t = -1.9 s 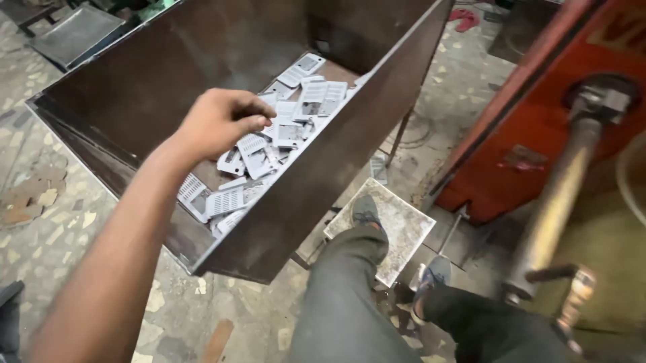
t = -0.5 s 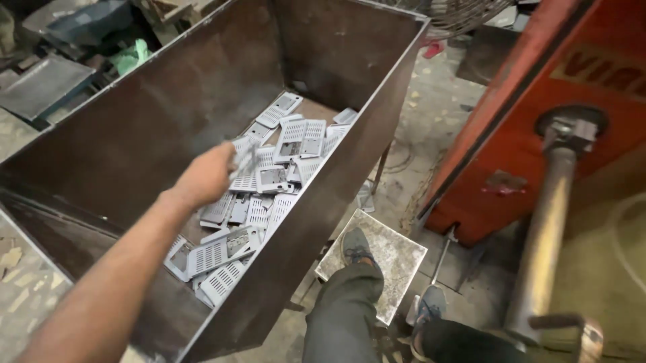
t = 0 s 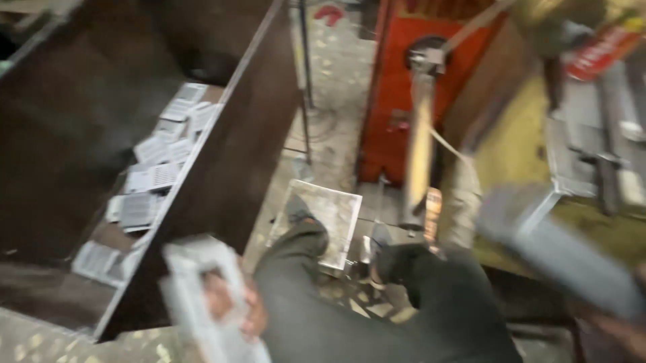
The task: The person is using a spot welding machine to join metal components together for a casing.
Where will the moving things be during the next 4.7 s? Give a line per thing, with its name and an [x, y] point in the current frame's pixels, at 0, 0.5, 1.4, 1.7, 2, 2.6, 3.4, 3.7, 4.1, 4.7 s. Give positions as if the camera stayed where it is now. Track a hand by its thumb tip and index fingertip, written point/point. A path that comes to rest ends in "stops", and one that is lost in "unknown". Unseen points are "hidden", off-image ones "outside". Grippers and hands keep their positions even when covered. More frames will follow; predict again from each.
small grey metal end panel with cutout: [212, 302] [307, 329] [384, 289] [391, 292] [391, 272] [392, 206] hidden hidden hidden hidden
grey vented metal casing with circular embossing: hidden [520, 196] [465, 245] [457, 246] [463, 233] [470, 179] [474, 175] [463, 190] [491, 179] [481, 180]
left hand: [177, 308]/[172, 282] [276, 325]/[291, 310] [355, 255]/[363, 245] [364, 253]/[356, 228] [413, 285]/[357, 228] [428, 246]/[370, 171] [427, 258]/[364, 185] [367, 236]/[345, 197] [405, 263]/[409, 228] [410, 272]/[413, 239]

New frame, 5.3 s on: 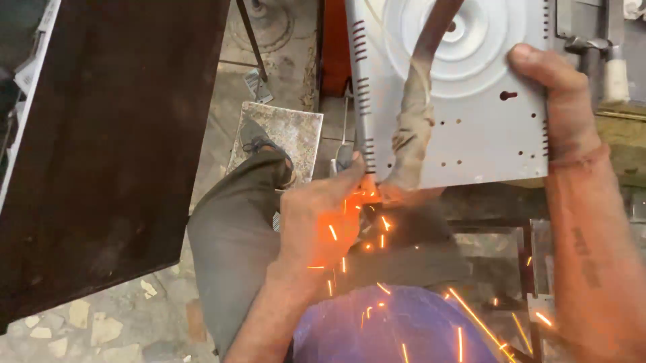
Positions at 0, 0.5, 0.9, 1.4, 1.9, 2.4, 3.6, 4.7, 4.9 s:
small grey metal end panel with cutout: hidden hidden hidden hidden hidden [367, 211] [359, 178] [367, 170] [368, 176]
grey vented metal casing with circular embossing: [451, 76] [425, 85] [411, 84] [406, 85] [369, 84] [397, 134] [465, 173] [482, 142] [489, 144]
left hand: [359, 203]/[362, 164] [325, 201]/[333, 161] [320, 205]/[318, 164] [307, 210]/[300, 152] [285, 202]/[271, 136] [338, 196]/[320, 134] [381, 208]/[375, 133] [365, 170]/[371, 127] [361, 170]/[370, 133]
right hand: [519, 61]/[484, 55] [494, 72]/[454, 68] [480, 76]/[446, 78] [468, 82]/[443, 83] [441, 79]/[412, 80] [447, 147]/[410, 147] [423, 225]/[422, 156] [442, 199]/[429, 151] [442, 209]/[434, 155]

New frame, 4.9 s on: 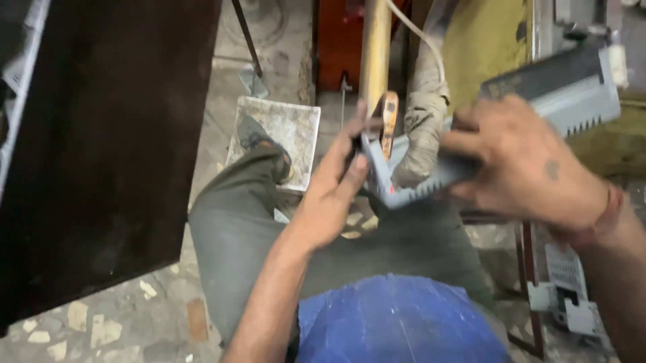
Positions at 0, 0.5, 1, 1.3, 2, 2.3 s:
small grey metal end panel with cutout: [372, 168] [393, 202] [417, 242] [409, 185] hidden hidden
grey vented metal casing with circular embossing: [495, 131] [351, 247] [310, 228] [297, 142] [275, 94] [289, 97]
left hand: [366, 162]/[373, 124] [253, 243]/[269, 220] [357, 224]/[343, 230] [365, 161]/[348, 154] [358, 125]/[339, 121] [369, 128]/[353, 121]
right hand: [447, 199]/[439, 145] [452, 298]/[449, 187] [408, 288]/[407, 195] [400, 208]/[415, 156] [405, 158]/[404, 130] [407, 158]/[408, 134]

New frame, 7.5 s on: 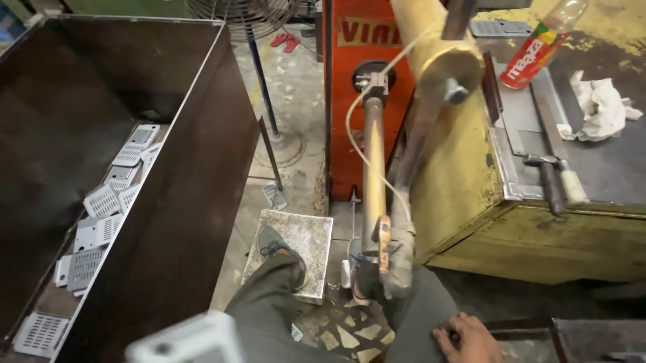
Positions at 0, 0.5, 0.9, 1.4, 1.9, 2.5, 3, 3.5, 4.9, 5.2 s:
right hand: [437, 332]/[451, 333] [429, 332]/[442, 335] [431, 333]/[444, 336] [433, 335]/[444, 334] [412, 310]/[417, 310] [418, 272]/[379, 286] [422, 275]/[371, 296] [418, 283]/[377, 301] [369, 360]/[360, 352] outside/[365, 360]

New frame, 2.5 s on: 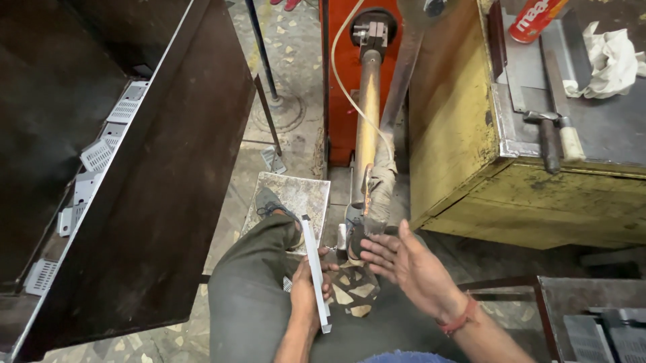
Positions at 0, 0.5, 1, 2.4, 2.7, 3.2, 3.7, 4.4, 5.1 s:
right hand: [407, 221]/[369, 237] [409, 222]/[358, 242] [405, 230]/[365, 248] [354, 303]/[347, 297] [354, 324]/[351, 304] [362, 341]/[364, 309] [363, 341]/[365, 310] [359, 332]/[358, 294] [363, 277]/[352, 262]

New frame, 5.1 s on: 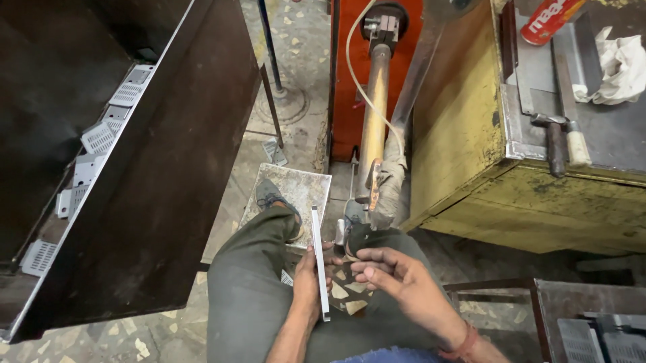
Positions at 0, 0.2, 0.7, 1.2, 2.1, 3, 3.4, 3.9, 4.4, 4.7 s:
small grey metal end panel with cutout: [320, 263] [320, 265] [318, 265] [320, 265] [322, 265] [308, 255] [303, 249] [313, 254] [317, 253] [326, 268]
right hand: [370, 270]/[359, 255] [372, 263]/[360, 250] [376, 259]/[363, 247] [377, 256]/[363, 245] [371, 288]/[364, 278] [440, 294]/[447, 269] [448, 301]/[467, 290] [481, 265]/[498, 252] [440, 261]/[451, 242] [422, 270]/[432, 250]

